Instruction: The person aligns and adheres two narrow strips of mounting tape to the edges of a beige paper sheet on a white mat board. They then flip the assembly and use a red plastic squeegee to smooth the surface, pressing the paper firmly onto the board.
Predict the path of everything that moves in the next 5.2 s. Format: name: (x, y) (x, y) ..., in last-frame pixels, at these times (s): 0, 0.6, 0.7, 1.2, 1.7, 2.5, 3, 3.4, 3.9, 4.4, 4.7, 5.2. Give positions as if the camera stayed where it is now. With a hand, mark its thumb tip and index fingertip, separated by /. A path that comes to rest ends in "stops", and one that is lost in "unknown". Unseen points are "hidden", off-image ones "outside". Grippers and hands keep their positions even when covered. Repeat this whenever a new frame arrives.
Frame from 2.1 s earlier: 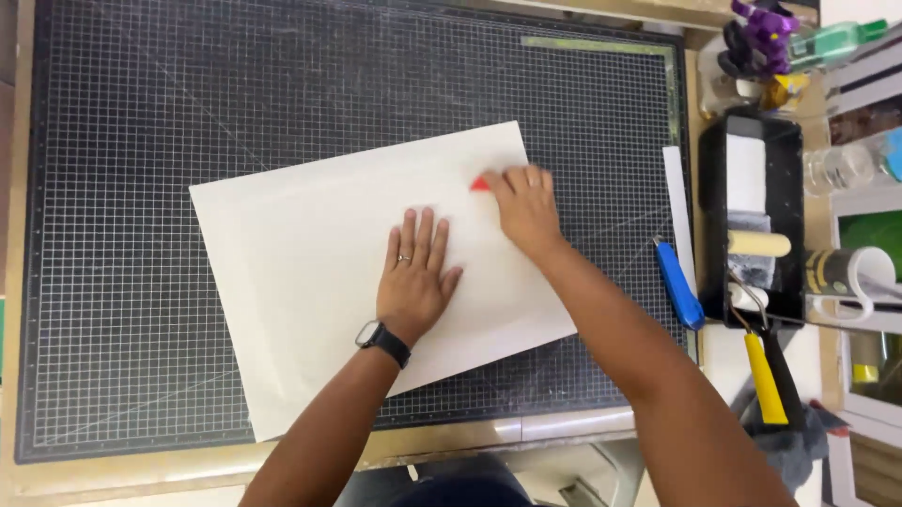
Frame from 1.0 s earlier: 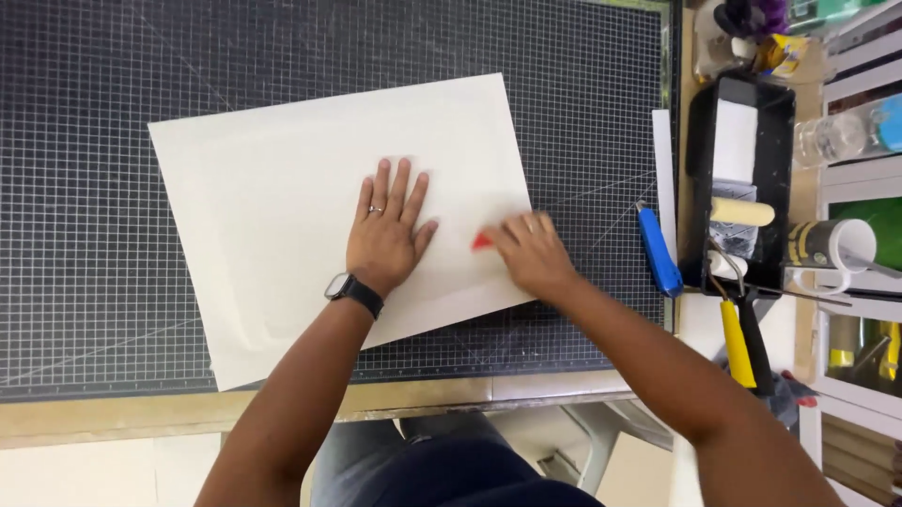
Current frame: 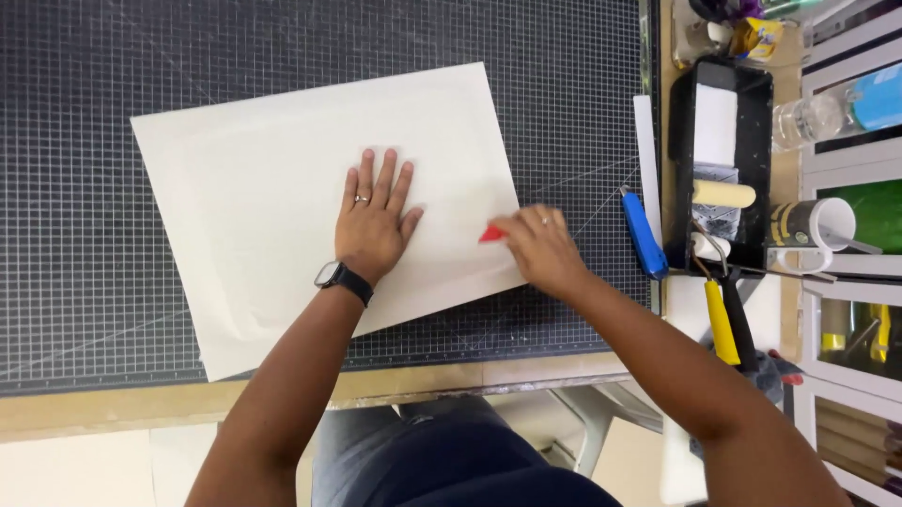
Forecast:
red plastic squeegee: (495, 232) (433, 80) (435, 76) (421, 97) (383, 136) (353, 211) (366, 218) (280, 267) (258, 273) (236, 254) (239, 295) (217, 342)
left hand: (420, 209)/(408, 167) (425, 220)/(407, 179) (424, 220)/(403, 177) (425, 235)/(408, 192) (420, 289)/(409, 244) (379, 362)/(357, 318) (380, 365)/(359, 320) (370, 377)/(349, 332) (340, 386)/(314, 340) (343, 385)/(313, 340) (346, 384)/(313, 342) (348, 377)/(310, 348)
right hand: (505, 237)/(492, 225) (445, 86)/(437, 69) (446, 85)/(436, 65) (435, 106)/(425, 88) (394, 140)/(386, 129) (377, 222)/(354, 198) (383, 230)/(364, 201) (308, 277)/(277, 257) (277, 281)/(249, 258) (259, 257)/(229, 239) (255, 296)/(241, 286) (223, 324)/(211, 336)

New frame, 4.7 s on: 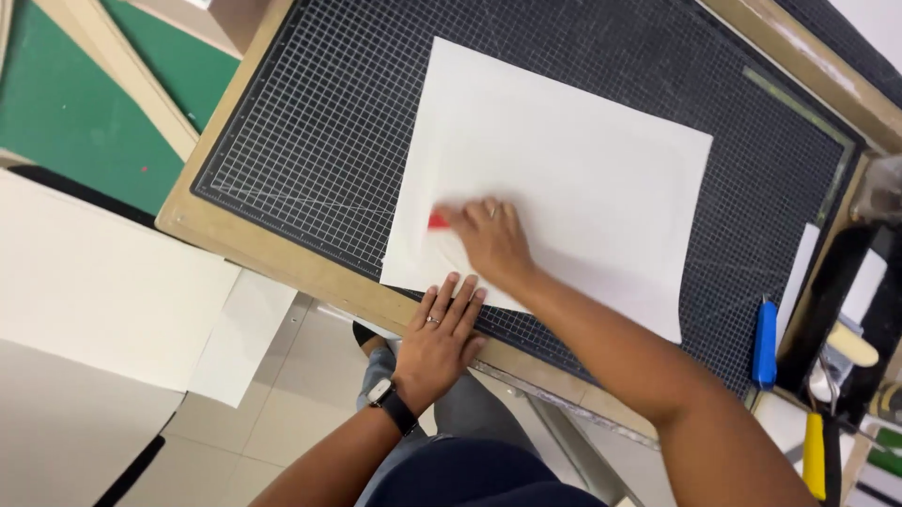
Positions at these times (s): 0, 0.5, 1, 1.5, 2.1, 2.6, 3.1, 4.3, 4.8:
red plastic squeegee: (441, 220) (411, 250) (431, 262) (423, 264) (451, 131) (490, 217) (465, 177) (482, 60) (474, 75)
left hand: (486, 339)/(484, 290) (493, 335)/(479, 294) (491, 330)/(481, 298) (490, 330)/(481, 299) (489, 332)/(480, 299) (503, 295)/(501, 260) (512, 286)/(499, 247) (501, 289)/(496, 243) (494, 291)/(491, 243)
right hand: (455, 227)/(446, 214) (426, 238)/(407, 242) (444, 246)/(425, 256) (438, 248)/(418, 255) (470, 137)/(456, 121) (499, 218)/(493, 204) (476, 166)/(463, 165) (497, 80)/(493, 44) (489, 91)/(484, 63)

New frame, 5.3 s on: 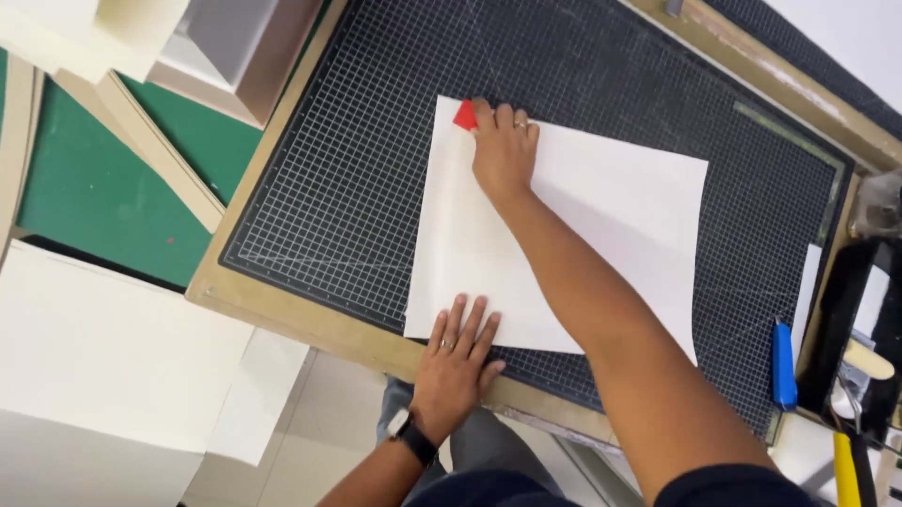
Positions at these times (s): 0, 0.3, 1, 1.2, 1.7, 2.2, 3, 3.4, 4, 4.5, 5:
red plastic squeegee: (468, 117) (448, 232) (471, 256) (463, 291) (454, 305) (452, 297) (445, 293) (660, 291) (672, 172) (679, 180) (672, 159)
left hand: (506, 361)/(499, 313) (491, 375)/(484, 326) (483, 382)/(481, 333) (483, 383)/(481, 332) (481, 378)/(476, 337) (477, 376)/(478, 342) (476, 375)/(473, 345) (597, 304)/(606, 265) (640, 276)/(637, 233) stops
right hand: (482, 129)/(479, 103) (481, 249)/(452, 223) (484, 270)/(478, 253) (469, 316)/(467, 287) (464, 323)/(459, 300) (462, 308)/(455, 287) (467, 306)/(449, 284) (658, 301)/(666, 281) (677, 184)/(679, 168) (684, 187)/(685, 176) (678, 169)/(678, 156)

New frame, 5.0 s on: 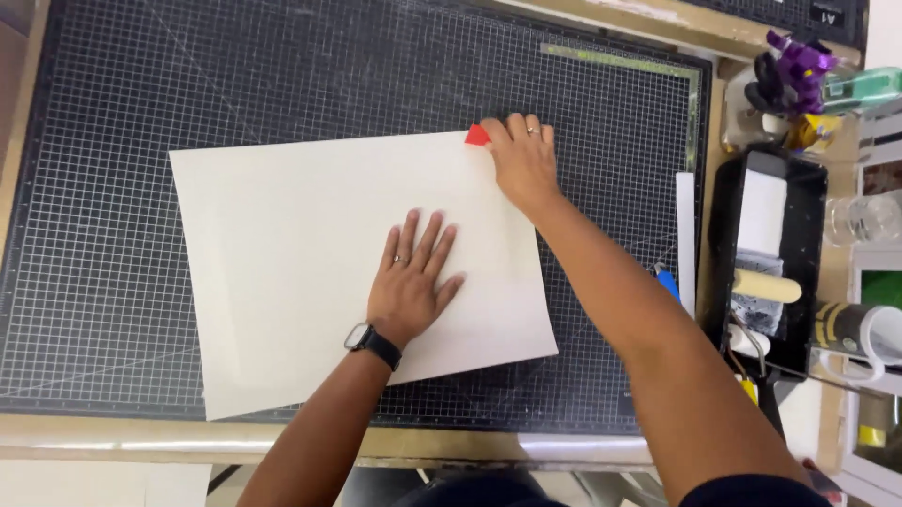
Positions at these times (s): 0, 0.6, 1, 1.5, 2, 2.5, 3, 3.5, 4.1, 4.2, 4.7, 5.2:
red plastic squeegee: (481, 135) (468, 138) (454, 144) (348, 150) (314, 150) (245, 151) (217, 152) (435, 152) (478, 152) (473, 149) (479, 141) (490, 277)
left hand: (463, 278)/(453, 230) (459, 277)/(452, 230) (408, 234)/(386, 188) (407, 235)/(388, 195) (312, 236)/(283, 193) (303, 235)/(278, 196) (303, 234)/(281, 196) (340, 264)/(344, 236) (342, 295)/(342, 248) (348, 302)/(361, 266) (359, 333)/(371, 276) (450, 260)/(446, 215)
right hand: (490, 144)/(486, 130) (477, 142)/(469, 127) (465, 150)/(457, 132) (363, 162)/(348, 137) (330, 160)/(313, 132) (265, 162)/(245, 132) (233, 164)/(218, 132) (435, 174)/(448, 153) (472, 169)/(495, 143) (472, 168)/(485, 160) (477, 165)/(494, 134) (503, 289)/(489, 262)

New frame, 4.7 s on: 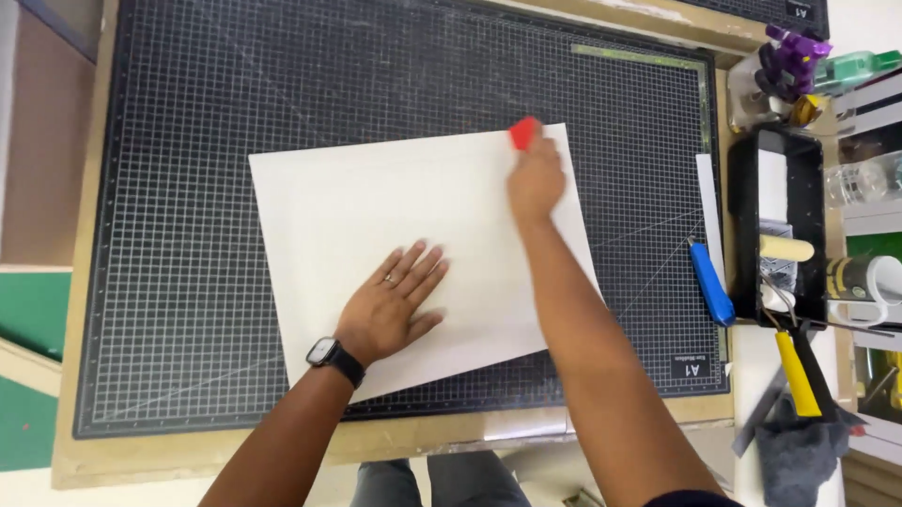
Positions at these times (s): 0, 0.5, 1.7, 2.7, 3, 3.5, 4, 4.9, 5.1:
red plastic squeegee: (526, 134) (550, 259) (612, 288) (573, 209) (565, 171) (572, 176) (539, 150) (564, 320) (556, 284)
left hand: (443, 320)/(447, 266) (516, 245)/(508, 204) (533, 249)/(523, 210) (556, 257)/(548, 211) (555, 256)/(545, 211) (554, 256)/(539, 209) (540, 245)/(524, 206) (531, 242)/(533, 211) (532, 243)/(535, 213)
right hand: (524, 157)/(540, 126) (565, 268)/(548, 245) (610, 303)/(621, 273) (564, 225)/(591, 200) (557, 188)/(583, 162) (569, 190)/(586, 159) (553, 158)/(544, 140) (579, 320)/(566, 311) (566, 287)/(553, 275)

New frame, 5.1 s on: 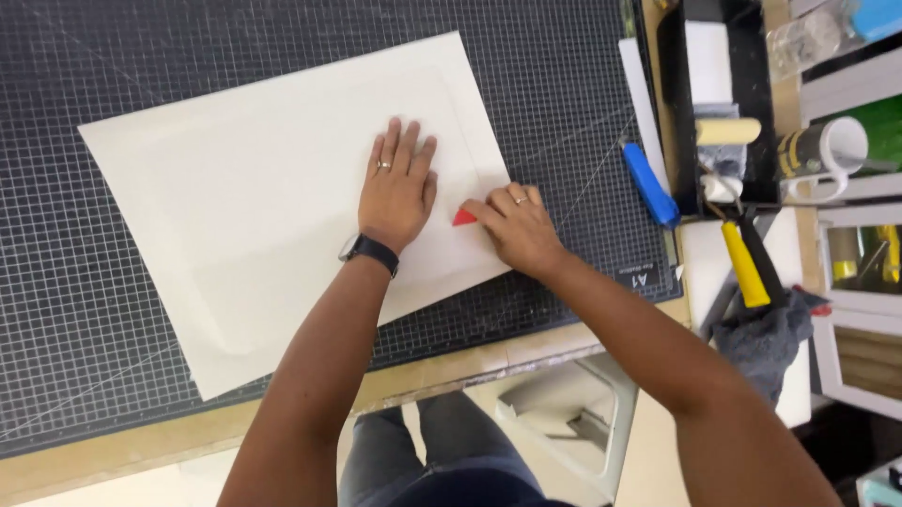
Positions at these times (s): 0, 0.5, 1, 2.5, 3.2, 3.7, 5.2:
red plastic squeegee: (468, 215) (463, 251) (440, 266) (329, 293) (259, 305) hidden (400, 320)
left hand: (433, 175)/(432, 140) (440, 174)/(438, 140) (437, 183)/(438, 146) (348, 197)/(351, 150) (338, 219)/(351, 165) (337, 220)/(350, 165) (277, 150)/(259, 101)
right hand: (481, 217)/(462, 206) (475, 248)/(459, 242) (453, 266)/(439, 255) (373, 307)/(330, 281) (299, 329)/(262, 293) (282, 329)/(244, 303) (411, 325)/(398, 290)

